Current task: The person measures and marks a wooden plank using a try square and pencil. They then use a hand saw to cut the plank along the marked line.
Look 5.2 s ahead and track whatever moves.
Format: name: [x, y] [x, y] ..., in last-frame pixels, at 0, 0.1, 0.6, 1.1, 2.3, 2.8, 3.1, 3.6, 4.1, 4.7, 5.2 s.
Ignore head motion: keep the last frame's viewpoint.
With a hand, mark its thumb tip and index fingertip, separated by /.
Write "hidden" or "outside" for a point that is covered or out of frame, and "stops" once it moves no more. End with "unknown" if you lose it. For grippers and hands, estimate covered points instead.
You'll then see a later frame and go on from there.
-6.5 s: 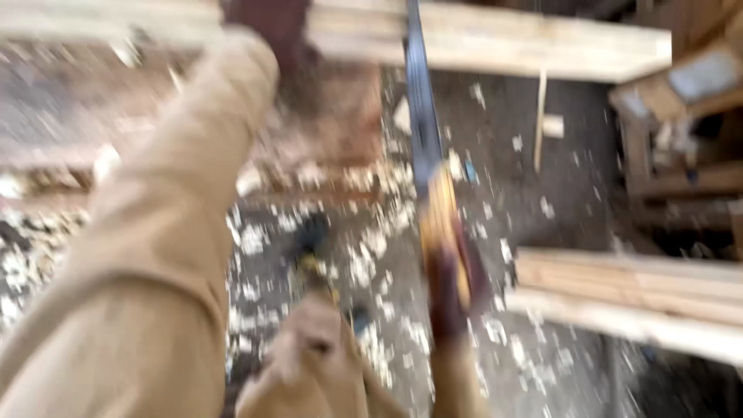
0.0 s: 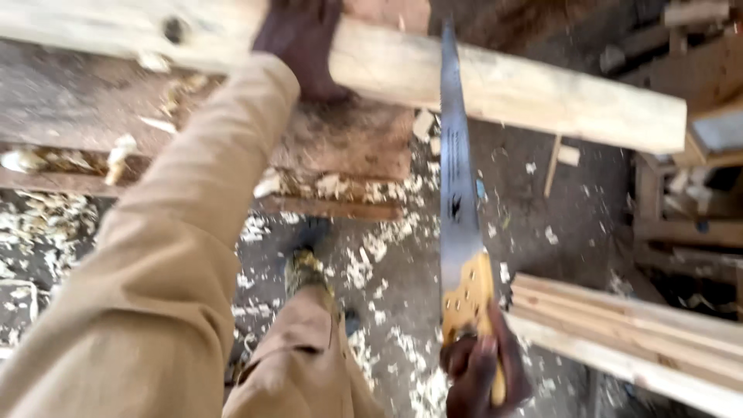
hand saw with yellow wooden handle: [461, 226] [464, 97] [464, 181] [466, 227] [459, 236] [461, 169] [460, 149] [445, 238] [454, 233] [458, 210] [476, 99]
long pale wooden plank: hidden [352, 50] [352, 59] [359, 43] [367, 43] [363, 39] [355, 58] [344, 38] [353, 52] [367, 54] [371, 64]
right hand: [486, 317]/[487, 285] [484, 174]/[488, 143] [486, 267]/[487, 236] [484, 348]/[490, 317] [475, 357]/[477, 323] [469, 261]/[475, 232] [475, 227]/[473, 206] [472, 340]/[469, 312] [473, 331]/[470, 301] [470, 303]/[475, 274] [486, 176]/[487, 138]

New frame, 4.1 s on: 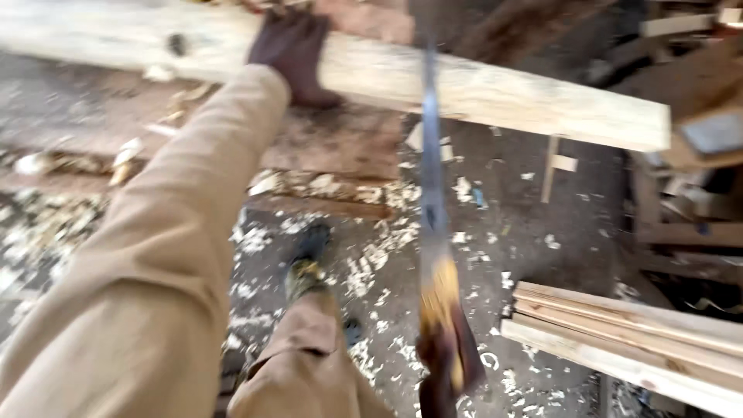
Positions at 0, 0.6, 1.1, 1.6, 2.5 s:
hand saw with yellow wooden handle: [435, 232] [437, 209] [446, 102] [442, 112] [452, 74]
long pale wooden plank: [342, 67] [355, 69] [358, 78] [360, 57] [351, 70]
left hand: [340, 100]/[324, 17] [342, 100]/[325, 19] [339, 101]/[324, 19] [340, 104]/[324, 18] [365, 91]/[338, 9]
right hand: [452, 326]/[452, 298] [450, 299]/[456, 271] [458, 173]/[461, 140] [452, 205]/[456, 179] [475, 112]/[480, 82]

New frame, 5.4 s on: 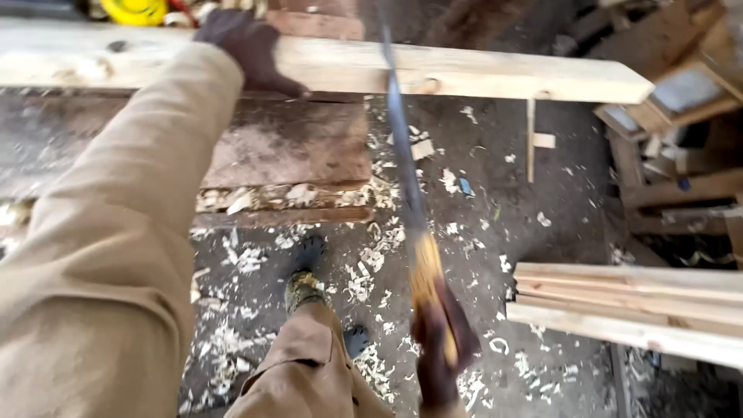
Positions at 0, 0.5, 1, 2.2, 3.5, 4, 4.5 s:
hand saw with yellow wooden handle: [414, 209] [410, 132] [401, 91] [406, 166] [414, 193] [419, 212] [431, 103]
long pale wooden plank: [319, 65] [329, 62] [305, 71] [317, 80] [308, 75] [322, 63] [327, 66]
left hand: [306, 98]/[255, 52] [307, 100]/[259, 57] [303, 97]/[259, 58] [299, 87]/[276, 32] [299, 88]/[283, 30] [306, 85]/[289, 46] unknown
right hand: [435, 303]/[434, 279] [428, 208]/[425, 176] [435, 166]/[425, 156] [429, 246]/[434, 217] [447, 273]/[445, 248] [445, 306]/[450, 285] [444, 163]/[446, 137]

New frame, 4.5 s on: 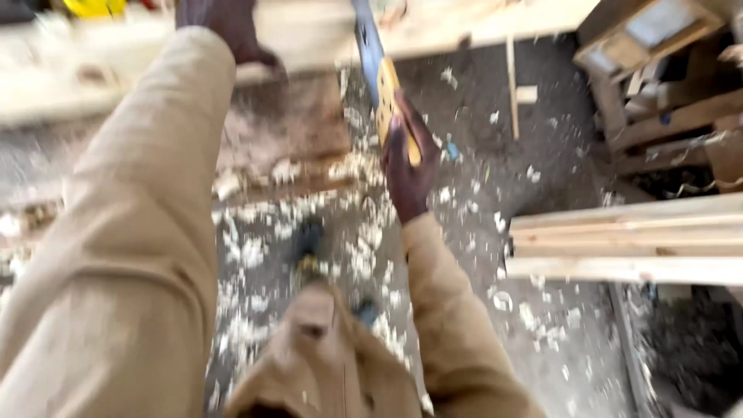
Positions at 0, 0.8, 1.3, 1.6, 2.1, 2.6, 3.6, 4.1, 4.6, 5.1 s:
hand saw with yellow wooden handle: [375, 64] [358, 39] [356, 31] [355, 60] outside [351, 70] [351, 13] [356, 83] [375, 162] [384, 157]
long pale wooden plank: [275, 39] [283, 43] [271, 47] [264, 55] [273, 61] [269, 44] [277, 46] [255, 43] [261, 39] [268, 36]
right hand: [396, 126]/[397, 99] [394, 72]/[395, 47] [385, 94]/[386, 72] [390, 127]/[392, 99] [364, 20]/outside [385, 139]/[383, 113] [370, 61]/[372, 40] [389, 156]/[386, 137] [418, 248]/[415, 227] [414, 232]/[412, 207]

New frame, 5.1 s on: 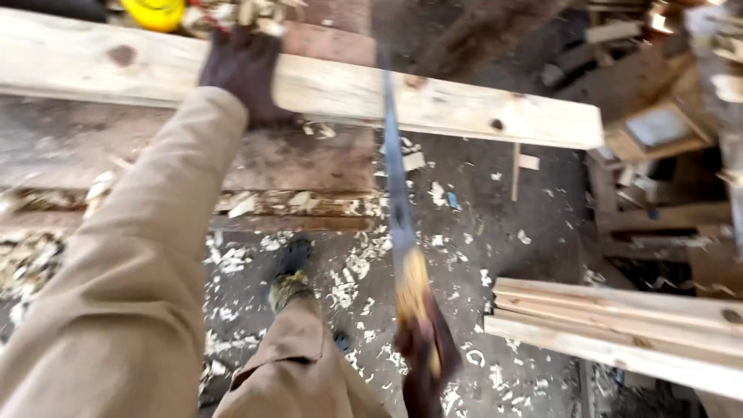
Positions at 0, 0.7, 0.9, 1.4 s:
hand saw with yellow wooden handle: [403, 232] [399, 259] [398, 166] [417, 260]
long pale wooden plank: [308, 87] [301, 91] [300, 88] [202, 95]
left hand: [295, 114]/[270, 41] [297, 124]/[269, 49] [295, 122]/[270, 47] [301, 138]/[284, 62]
right hand: [422, 315]/[422, 285] [429, 366]/[422, 332] [412, 245]/[406, 225] [429, 314]/[428, 298]

